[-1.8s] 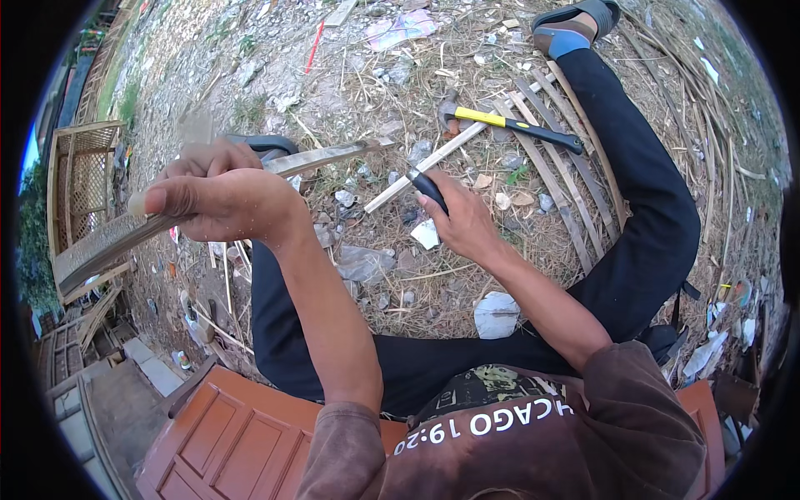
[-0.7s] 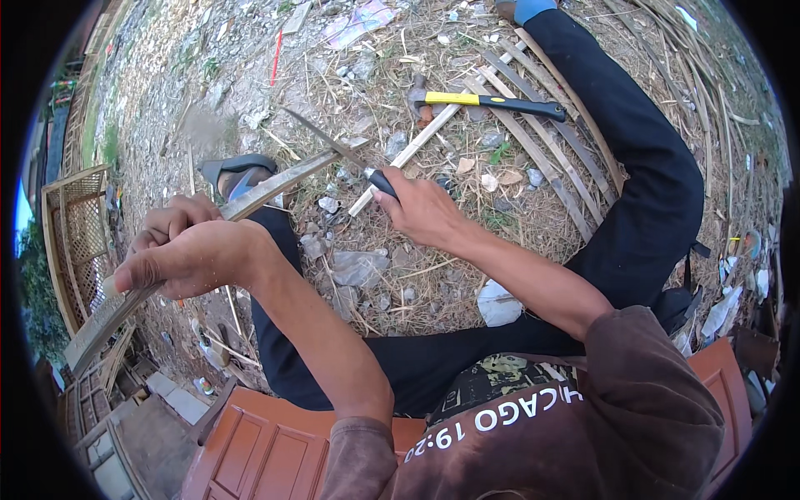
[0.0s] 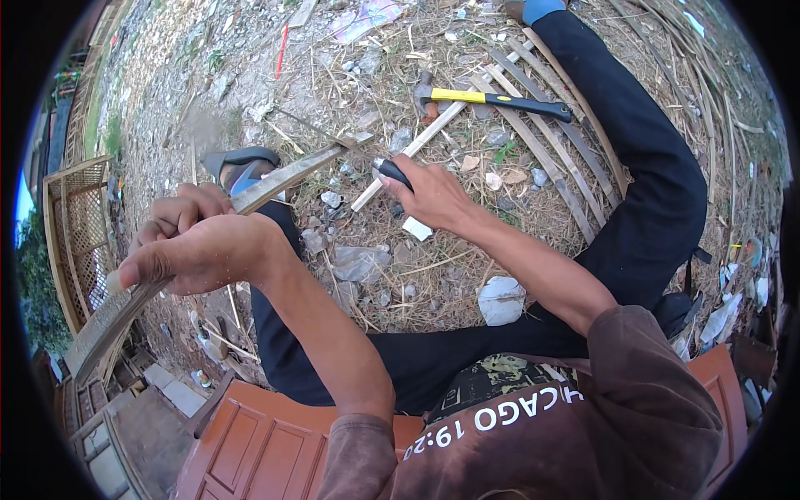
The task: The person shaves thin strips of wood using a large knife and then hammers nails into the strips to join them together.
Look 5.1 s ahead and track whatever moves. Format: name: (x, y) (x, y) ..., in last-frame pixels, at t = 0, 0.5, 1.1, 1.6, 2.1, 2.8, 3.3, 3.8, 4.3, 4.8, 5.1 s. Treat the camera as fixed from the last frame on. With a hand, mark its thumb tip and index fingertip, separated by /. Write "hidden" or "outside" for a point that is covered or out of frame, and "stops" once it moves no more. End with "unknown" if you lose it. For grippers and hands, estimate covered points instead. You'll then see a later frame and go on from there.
long weathered wooden strip: (242, 203) (243, 213) (238, 213) (238, 219) (253, 200) (230, 185) (226, 180) (234, 169) (223, 181) (236, 161) (243, 159)
large black-handled knife: (350, 147) (292, 164) (291, 156) (305, 169) (361, 137) (355, 134) (292, 137) (359, 130) (343, 110) (338, 125) (337, 132)
left hand: (112, 292)/(173, 240) (114, 303)/(176, 254) (110, 304)/(173, 256) (118, 311)/(172, 264) (118, 282)/(177, 237) (97, 238)/(162, 212) (88, 224)/(152, 195) (95, 195)/(163, 171) (96, 206)/(154, 180) (99, 173)/(164, 155) (99, 181)/(163, 161)
right hand: (381, 180)/(393, 171) (356, 210)/(363, 192) (362, 190)/(375, 186) (357, 207)/(368, 203) (387, 165)/(399, 169) (393, 166)/(401, 152) (366, 188)/(374, 167) (385, 169)/(398, 163) (372, 162)/(381, 158) (371, 161)/(382, 155) (375, 166)/(390, 162)

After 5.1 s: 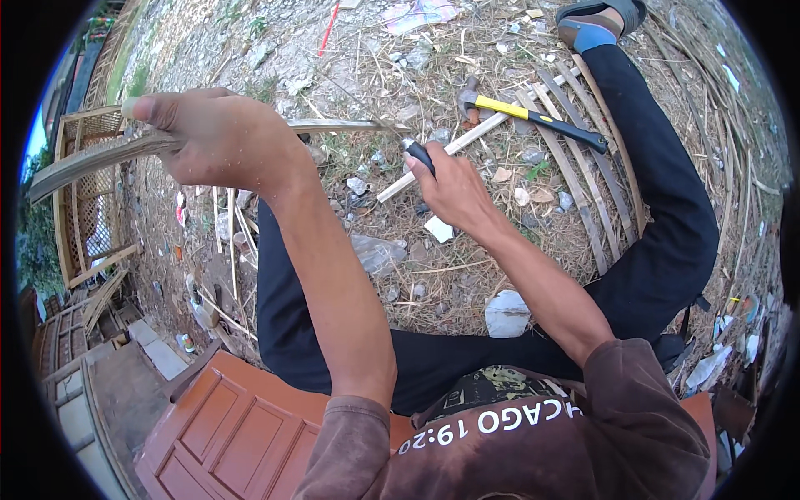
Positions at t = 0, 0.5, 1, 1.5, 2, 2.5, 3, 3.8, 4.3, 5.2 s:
long weathered wooden strip: (291, 126) (296, 125) (297, 118) (285, 128) (269, 131) (265, 127) (272, 114) (289, 100) (281, 110) (283, 194)
large black-handled knife: (379, 120) (386, 130) (400, 110) (390, 133) (387, 132) (343, 78) (374, 79) (408, 131) (416, 134) (392, 130)
left hand: (130, 118)/(204, 111) (141, 97)/(215, 101) (134, 95)/(207, 106) (134, 100)/(203, 103) (128, 124)/(183, 116) (126, 110)/(189, 108) (137, 95)/(192, 92) (143, 59)/(197, 62) (137, 80)/(191, 75) (155, 262)/(214, 237)
right hand: (412, 160)/(425, 160) (416, 165)/(430, 170) (425, 137)/(430, 152) (415, 166)/(431, 164) (421, 166)/(430, 162) (387, 158)/(400, 141) (418, 155)/(417, 137) (449, 173)/(449, 159) (448, 181)/(449, 167) (420, 177)/(430, 161)

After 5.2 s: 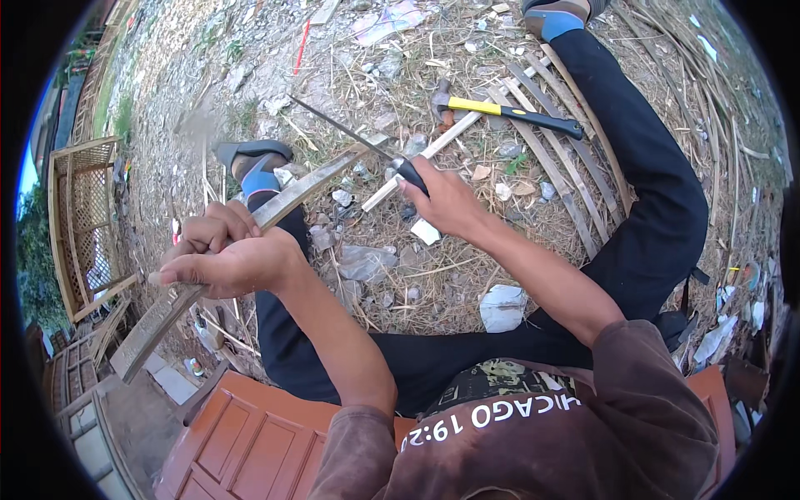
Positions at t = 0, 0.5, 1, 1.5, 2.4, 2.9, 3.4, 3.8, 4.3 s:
long weathered wooden strip: (265, 216) (276, 219) (269, 234) (283, 219) (290, 212) (273, 226) (294, 217) (291, 223) (303, 216)
large black-handled knife: (366, 142) (377, 146) (336, 127) (367, 151) (380, 152) (302, 180) (367, 146) (318, 176) (381, 155)
left hand: (155, 289)/(207, 261) (164, 294)/(222, 262) (163, 312)/(216, 275) (170, 290)/(230, 261) (173, 278)/(229, 253) (163, 296)/(220, 270) (177, 284)/(231, 256) (186, 297)/(230, 267) (192, 277)/(238, 253)
right hand: (398, 184)/(406, 168) (407, 187)/(421, 177) (377, 184)/(388, 173) (407, 179)/(405, 163) (418, 181)/(414, 169) (387, 205)/(382, 188) (420, 172)/(418, 161) (394, 208)/(390, 194) (430, 186)/(425, 172)

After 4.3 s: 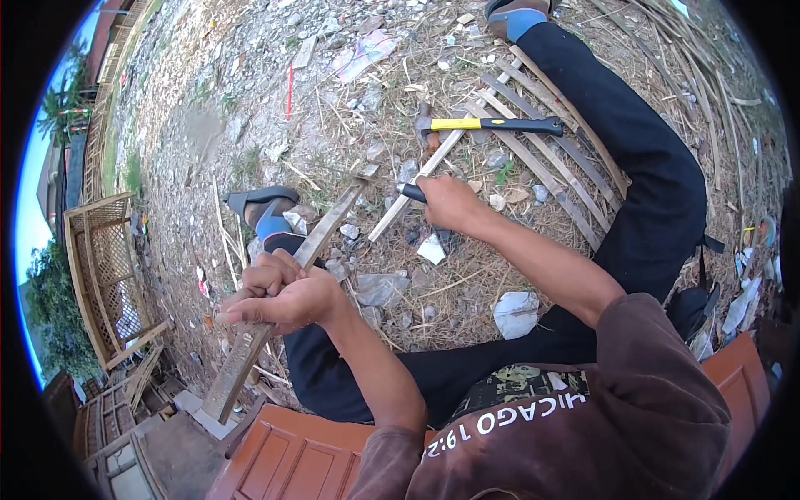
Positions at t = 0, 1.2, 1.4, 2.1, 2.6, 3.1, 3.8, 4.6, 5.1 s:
long weathered wooden strip: (305, 254) (301, 239) (289, 253) (293, 249) (301, 242) (307, 248) (270, 260) (259, 230) (259, 225)
large black-handled knife: (379, 181) (379, 176) (311, 209) (337, 201) (347, 189) (377, 165) (391, 158) (402, 135) (320, 199)
left hand: (216, 316)/(253, 292) (205, 297)/(261, 282) (198, 311)/(251, 293) (202, 307)/(253, 293) (206, 295)/(262, 282) (217, 315)/(265, 293) (167, 343)/(202, 329) (152, 284)/(184, 276) (154, 275)/(184, 267)
right hand: (430, 203)/(423, 191) (425, 202)/(421, 189) (390, 239)/(380, 222) (401, 235)/(394, 221) (406, 219)/(401, 202) (427, 222)/(426, 209) (414, 198)/(424, 190) (428, 184)/(433, 168) (375, 225)/(377, 204)

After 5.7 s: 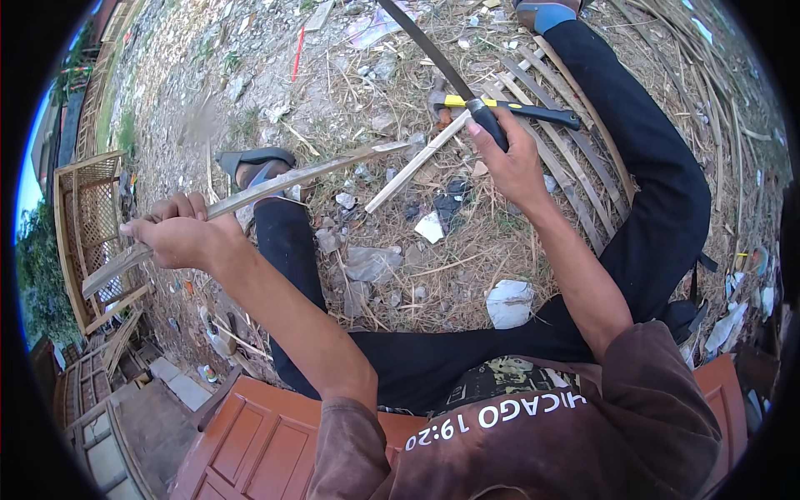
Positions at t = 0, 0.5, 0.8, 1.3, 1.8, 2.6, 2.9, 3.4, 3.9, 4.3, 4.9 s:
long weathered wooden strip: (246, 197) (253, 199) (257, 198) (260, 197) (264, 201) (269, 213) (266, 211) (269, 202) (270, 204) (275, 212) (298, 244)
large black-handled knife: (450, 72) (426, 90) (430, 87) (429, 89) (392, 156) (332, 168) (357, 156) (394, 149) (408, 145) (387, 159) (321, 196)
left hand: (126, 232)/(159, 224) (121, 238)/(160, 233) (123, 239)/(166, 235) (122, 236)/(174, 238) (131, 242)/(172, 237) (135, 256)/(187, 255) (138, 258)/(181, 252) (137, 242)/(187, 243) (137, 244)/(194, 245) (141, 262)/(201, 262) (181, 326)/(226, 308)
right hand: (471, 124)/(471, 121) (453, 145)/(460, 126) (456, 144)/(462, 125) (454, 144)/(461, 125) (427, 197)/(434, 179) (410, 208)/(408, 187) (421, 200)/(419, 182) (449, 191)/(445, 179) (456, 191)/(454, 173) (428, 208)/(431, 185) (396, 235)/(408, 213)

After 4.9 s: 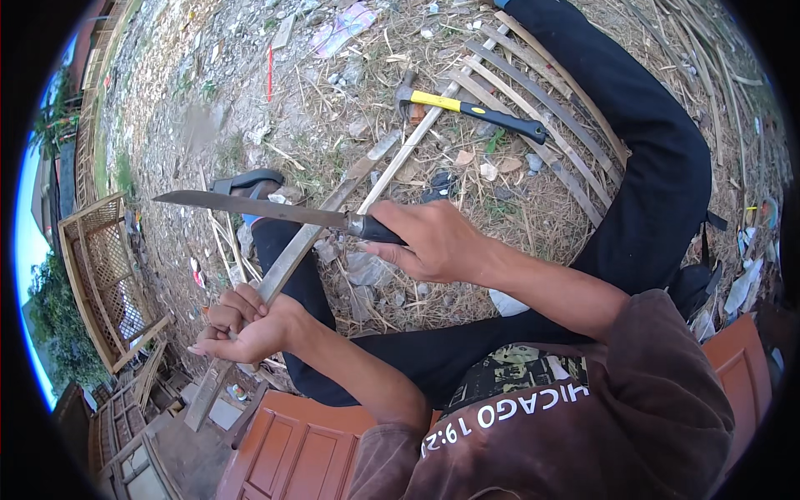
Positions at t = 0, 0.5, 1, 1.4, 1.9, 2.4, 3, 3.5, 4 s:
long weathered wooden strip: (286, 264) (293, 262) (291, 268) (297, 265) (293, 276) (296, 284) (297, 286) (303, 279) (297, 277)
large black-handled knife: (300, 215) (355, 165) (346, 175) (365, 157) (363, 171) (302, 227) (300, 235) (361, 158) (377, 165)
left hand: (190, 354)/(229, 332) (194, 358)/(235, 334) (196, 358)/(237, 336) (202, 358)/(240, 334) (207, 361)/(246, 339) (210, 365)/(250, 343) (213, 364)/(251, 345) (217, 360)/(256, 343) (212, 352)/(251, 335)
right hand: (378, 242)/(388, 218) (394, 203)/(408, 190) (395, 211)/(408, 200) (407, 194)/(418, 182) (409, 204)/(424, 196) (388, 230)/(399, 209) (379, 253)/(385, 229) (406, 191)/(426, 190) (406, 199)/(421, 188)

